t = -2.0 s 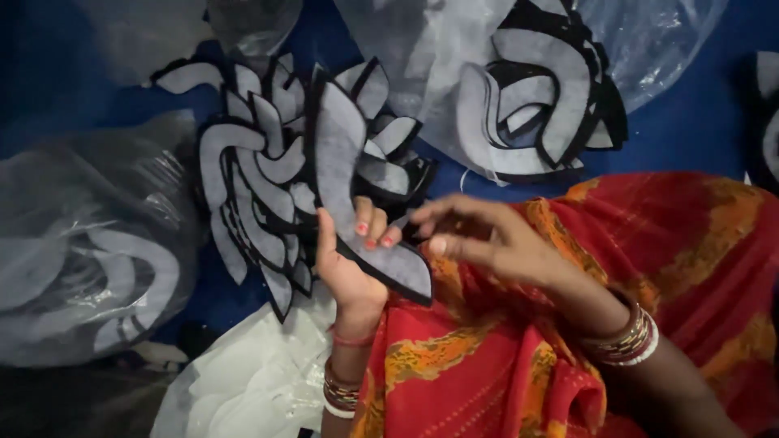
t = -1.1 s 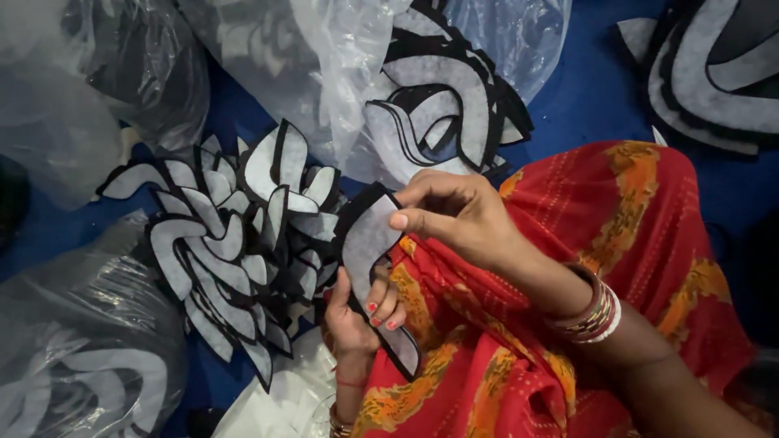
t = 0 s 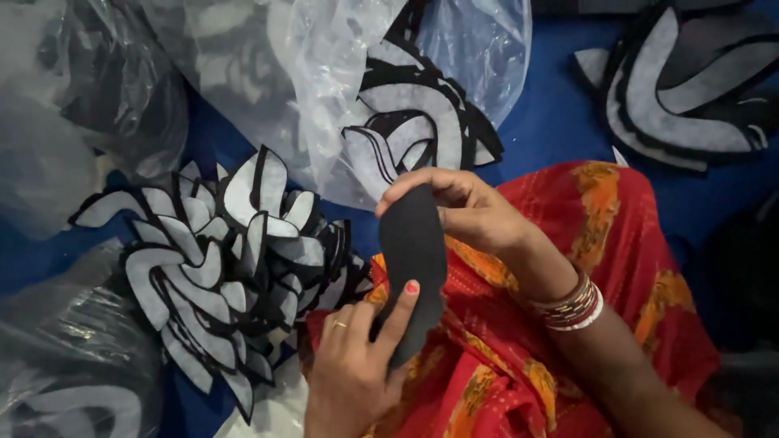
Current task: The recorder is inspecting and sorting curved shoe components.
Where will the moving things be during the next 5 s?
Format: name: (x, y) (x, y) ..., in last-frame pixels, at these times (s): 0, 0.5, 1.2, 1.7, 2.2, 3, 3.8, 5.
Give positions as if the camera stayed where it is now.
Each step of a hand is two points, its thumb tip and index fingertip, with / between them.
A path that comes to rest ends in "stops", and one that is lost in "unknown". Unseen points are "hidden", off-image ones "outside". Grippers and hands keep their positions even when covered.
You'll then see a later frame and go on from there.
curved grey shoe piece with black back: (411, 262) (408, 243) hidden hidden (362, 200) (339, 261) hidden hidden
curved grey black-edged shoe piece: hidden hidden (348, 267) (346, 282) (353, 274) (179, 269) stops
curved grey black-edged shoe piece: (441, 109) (441, 109) (441, 109) (441, 109) (441, 109) (458, 92) (336, 271) (245, 273)
left hand: (409, 351)/(411, 286) (412, 319)/(408, 255) (314, 290)/(364, 290) (299, 284)/(369, 260) (317, 278)/(359, 264) (309, 265)/(361, 233) (293, 264)/(336, 238) (217, 300)/(258, 264)
right hand: (421, 214)/(393, 195) (414, 187)/(386, 165) (387, 198)/(385, 173) (393, 194)/(374, 167) (372, 220)/(350, 208) (458, 128)/(480, 76) (325, 255)/(273, 251) (349, 330)/(328, 269)

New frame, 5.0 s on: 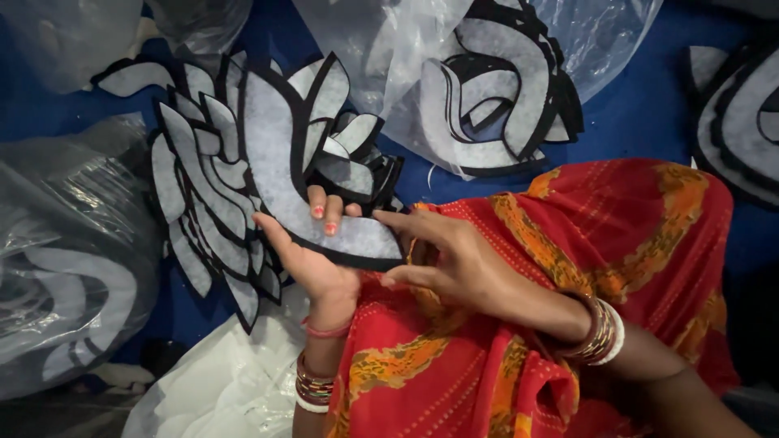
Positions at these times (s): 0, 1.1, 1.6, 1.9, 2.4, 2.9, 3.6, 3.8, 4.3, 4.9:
curved grey black-edged shoe piece: (278, 195) (258, 199) (265, 200) (265, 202) (289, 202) (306, 195) (381, 220) (381, 219) (386, 220) (371, 219)
left hand: (252, 215)/(302, 188) (228, 232)/(292, 199) (242, 225)/(289, 193) (249, 220)/(292, 199) (233, 237)/(298, 184) (262, 217)/(320, 188) (364, 220)/(407, 211) (364, 218)/(405, 214) (368, 220)/(420, 231) (339, 220)/(378, 200)
right hand: (390, 279)/(381, 212) (399, 242)/(377, 215) (394, 254)/(380, 229) (397, 252)/(380, 224) (397, 242)/(386, 228) (409, 232)/(396, 221) (453, 166)/(463, 154) (452, 173)/(460, 165) (456, 155)/(458, 116) (425, 155)/(434, 154)

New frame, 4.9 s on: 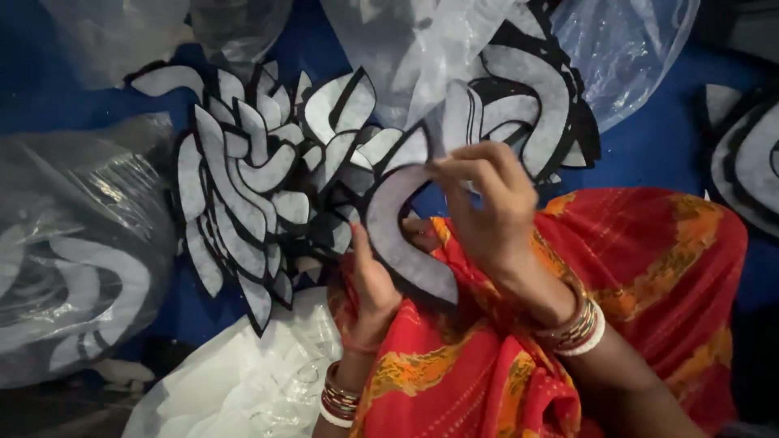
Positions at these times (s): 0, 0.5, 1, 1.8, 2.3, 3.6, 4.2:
curved grey shoe piece with black back: (409, 148) (392, 235) (378, 211) hidden hidden hidden hidden
curved grey black-edged shoe piece: (385, 225) (244, 183) stops
curved grey black-edged shoe piece: (548, 88) (548, 88) (556, 74) (386, 206) (357, 190) (362, 191) (354, 193)
left hand: (353, 224)/(393, 208) (359, 225)/(398, 206) (338, 203)/(408, 209) (350, 201)/(408, 189) (312, 191)/(370, 161) (332, 199)/(386, 176) (322, 207)/(366, 176)
right hand: (443, 163)/(452, 162) (387, 107)/(365, 51) (551, 104)/(585, 65) (435, 211)/(417, 186) (419, 272)/(413, 200) (417, 260)/(418, 206) (418, 259)/(416, 201)

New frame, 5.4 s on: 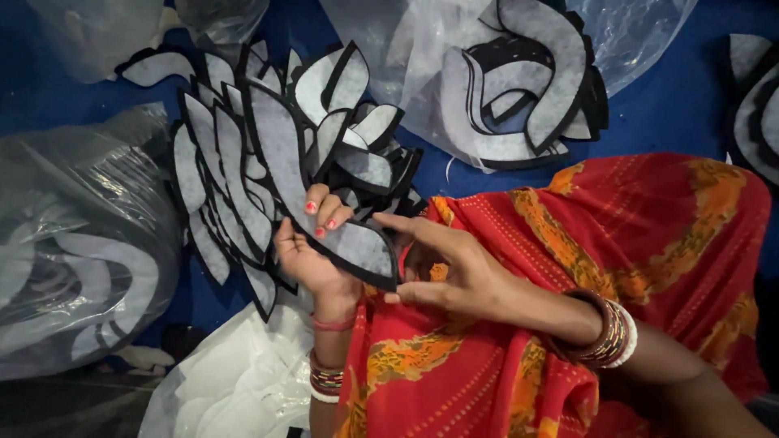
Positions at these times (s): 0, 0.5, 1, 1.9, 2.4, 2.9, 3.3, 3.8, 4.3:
curved grey shoe piece with black back: hidden hidden hidden hidden (420, 134) (403, 216) (398, 204) (376, 160) (349, 104)
curved grey black-edged shoe piece: (293, 201) (284, 196) (347, 218) (392, 236) (396, 217) (227, 199) stops
curved grey black-edged shoe piece: (567, 56) (567, 56) (567, 56) (567, 56) (567, 56) (567, 56) (595, 42) (445, 202) (331, 184)
left hand: (285, 222)/(305, 208) (277, 219)/(299, 218) (315, 236)/(366, 211) (373, 262)/(412, 224) (371, 219)/(395, 206) (374, 215)/(390, 208) (373, 211)/(412, 196) (409, 208)/(429, 197) (307, 203)/(339, 152)
right hand: (393, 301)/(377, 216) (394, 279)/(382, 239) (440, 220)/(434, 182) (501, 165)/(490, 143) (435, 181)/(430, 163) (388, 101)/(380, 51) (583, 80)/(624, 40) (473, 199)/(434, 210) (412, 259)/(415, 191)

